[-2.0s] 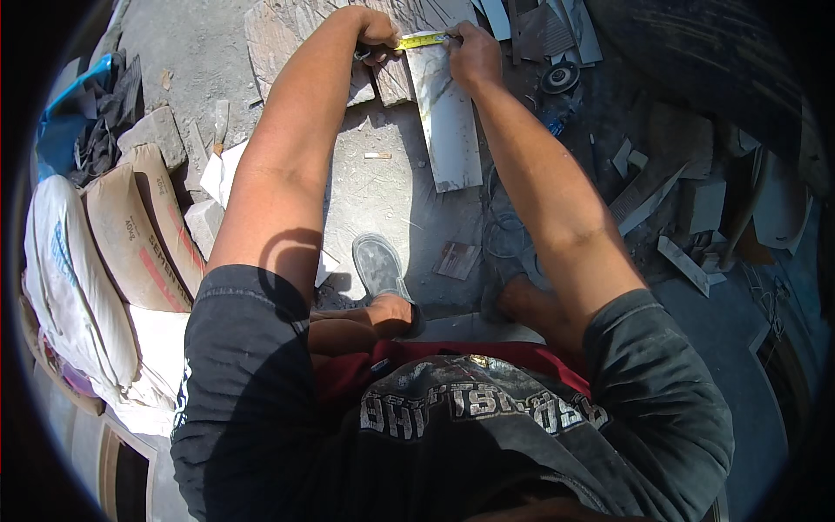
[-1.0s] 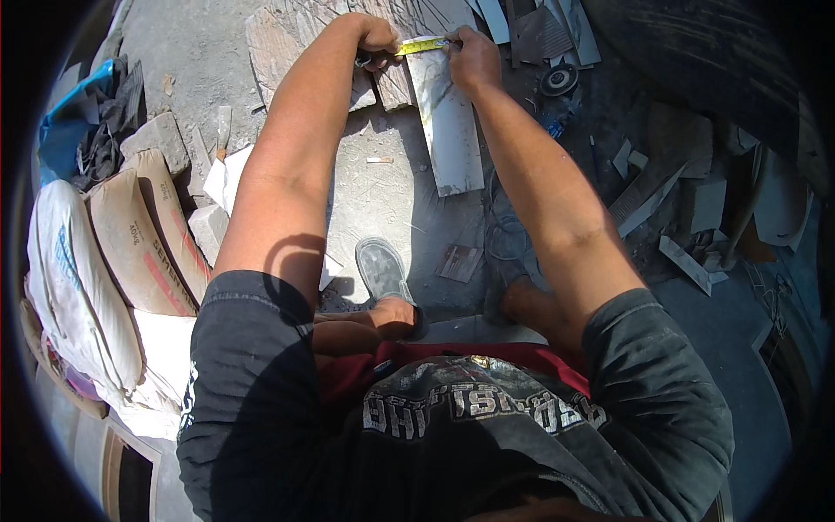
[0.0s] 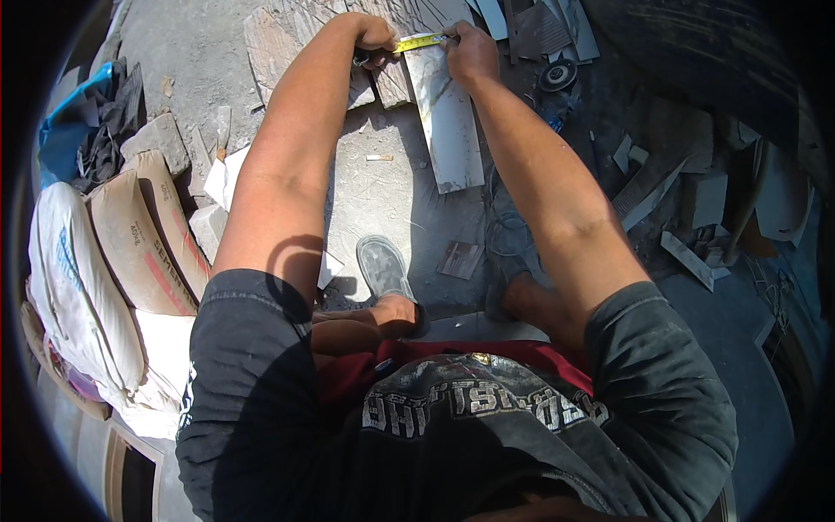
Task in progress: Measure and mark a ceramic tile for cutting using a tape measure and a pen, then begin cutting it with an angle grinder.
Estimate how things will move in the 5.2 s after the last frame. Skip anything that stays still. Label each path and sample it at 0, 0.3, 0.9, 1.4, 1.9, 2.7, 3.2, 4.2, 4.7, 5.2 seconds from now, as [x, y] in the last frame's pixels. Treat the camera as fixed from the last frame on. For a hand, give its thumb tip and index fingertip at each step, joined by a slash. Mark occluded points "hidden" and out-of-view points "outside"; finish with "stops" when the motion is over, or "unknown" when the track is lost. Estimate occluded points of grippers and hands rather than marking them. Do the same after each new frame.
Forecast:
tape measure: [369, 59] [333, 72] [312, 70] [310, 67] [303, 69] stops
white marbled tile: [445, 116] [443, 104] [441, 105] [426, 56] [428, 44] stops
long white marbled tile strip: [234, 175] [234, 175] [234, 175] [234, 175] [234, 175] [260, 216] [230, 237] [376, 105] [415, 72] [413, 70]
thin marking stick: [450, 38] [467, 39] [476, 124] [463, 54] [490, 63] [497, 62] hidden hidden hidden hidden
left hand: [391, 48]/[389, 58] [386, 44]/[388, 53] [295, 24]/[291, 22] [297, 38]/[284, 40] [230, 156]/[217, 144] [295, 266]/[252, 267] [269, 309]/[224, 306] [238, 181]/[263, 87] outside outside
right hand: [445, 41]/[451, 32] [460, 55]/[473, 38] [469, 125]/[470, 126] [451, 58]/[456, 60] [483, 66]/[488, 58] [498, 66]/[498, 59] [439, 129]/[436, 127] [509, 65]/[448, 68] [504, 115]/[495, 105] [486, 128]/[493, 127]

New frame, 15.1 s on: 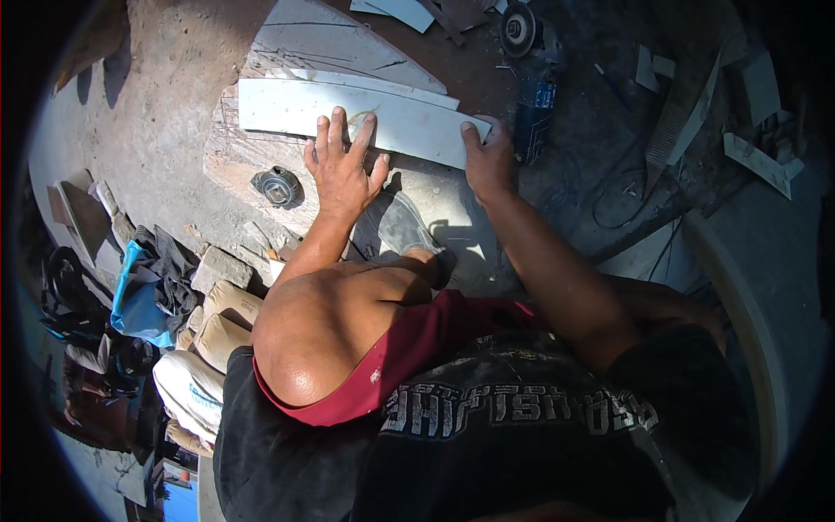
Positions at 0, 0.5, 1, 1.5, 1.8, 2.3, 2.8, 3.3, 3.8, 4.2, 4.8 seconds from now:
blue and white pen: [612, 86] [607, 78] [551, 7] [264, 61] [273, 59] [389, 70] [499, 104] [306, 55] [258, 81] [451, 95] [270, 69]
right hand: [464, 125]/[475, 119] [606, 91]/[617, 81] [549, 10]/[545, 3] [269, 33]/[250, 53] [274, 36]/[266, 54] [392, 77]/[398, 67] [496, 105]/[502, 97] [305, 55]/[311, 56] [254, 67]/[265, 58] [457, 101]/[463, 90] [273, 62]/[287, 60]

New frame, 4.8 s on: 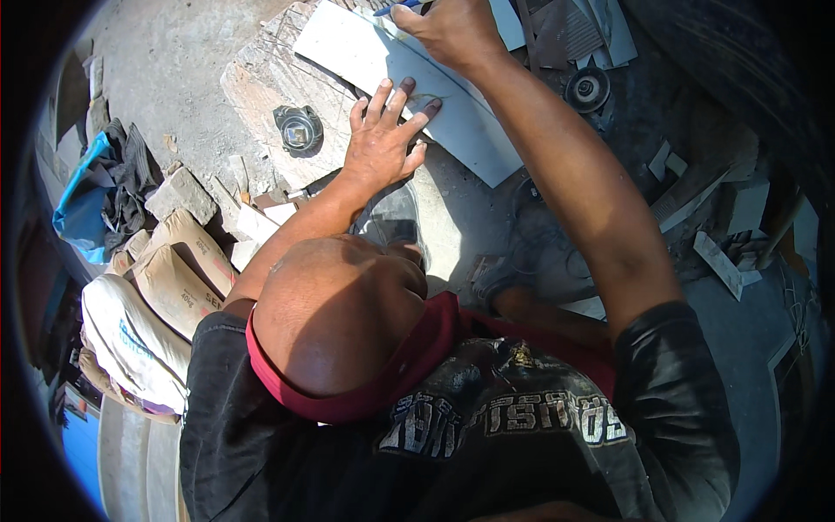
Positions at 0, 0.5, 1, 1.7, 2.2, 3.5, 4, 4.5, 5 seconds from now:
long white marbled tile strip: [412, 90] [406, 88] [428, 94] [441, 107] [381, 356] [301, 290] [288, 280] [285, 268] [318, 342]
blue and white pen: [398, 7] [391, 9] [590, 187] [531, 155] [538, 240] [474, 187] [513, 207] [607, 188] [641, 112]
left hand: [418, 146]/[435, 109] [417, 148]/[437, 110] [416, 146]/[436, 109] [331, 14]/outside [119, 153]/[120, 130] [300, 277]/[294, 269] [348, 243]/[300, 252] [333, 260]/[293, 253] [318, 286]/[307, 260]
right hand: [398, 2]/[405, 8] [375, 12]/[391, 4] [583, 189]/[590, 184] [515, 154]/[517, 149] [511, 235]/[503, 220] [466, 186]/[469, 183] [501, 207]/[508, 210] [594, 182]/[594, 184] [617, 114]/[623, 108]

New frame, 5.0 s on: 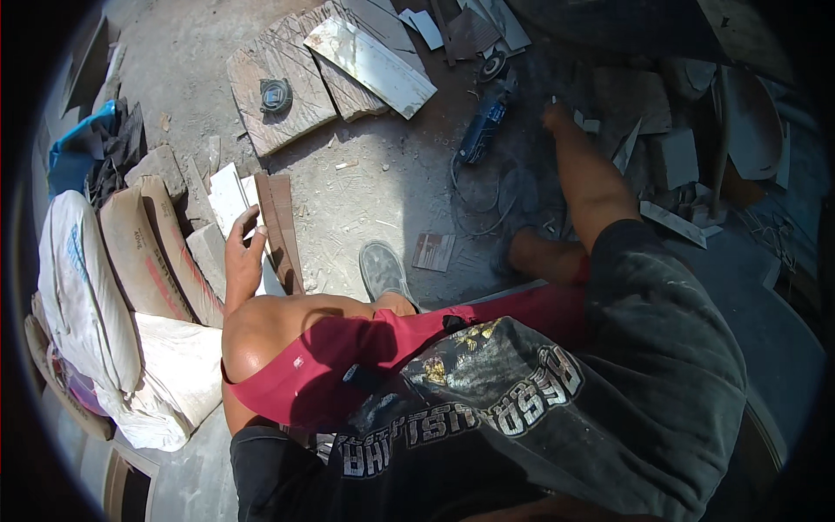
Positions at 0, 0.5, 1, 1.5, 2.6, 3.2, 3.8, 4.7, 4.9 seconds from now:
white marbled tile: [370, 65] [370, 65] [400, 53] [404, 44] stops
blue angle grinder: [487, 117] [481, 119] [494, 121] [490, 119] [487, 90] [502, 59] [495, 17] [489, 53] [499, 41]
left hand: [263, 230]/[258, 210] [386, 115]/[387, 128] [406, 102]/[397, 104] [410, 93]/[409, 102] [503, 140]/[502, 114] [512, 102]/[509, 84] [525, 68]/[508, 47] [455, 99]/[428, 71] [427, 119]/[411, 68]
right hand: [534, 111]/[540, 107] [474, 106]/[504, 120] [484, 116]/[498, 119] [480, 118]/[494, 119] [512, 59]/[487, 70] [493, 32]/[471, 46] outside/[478, 12] [468, 54]/[476, 43] [477, 45]/[490, 31]

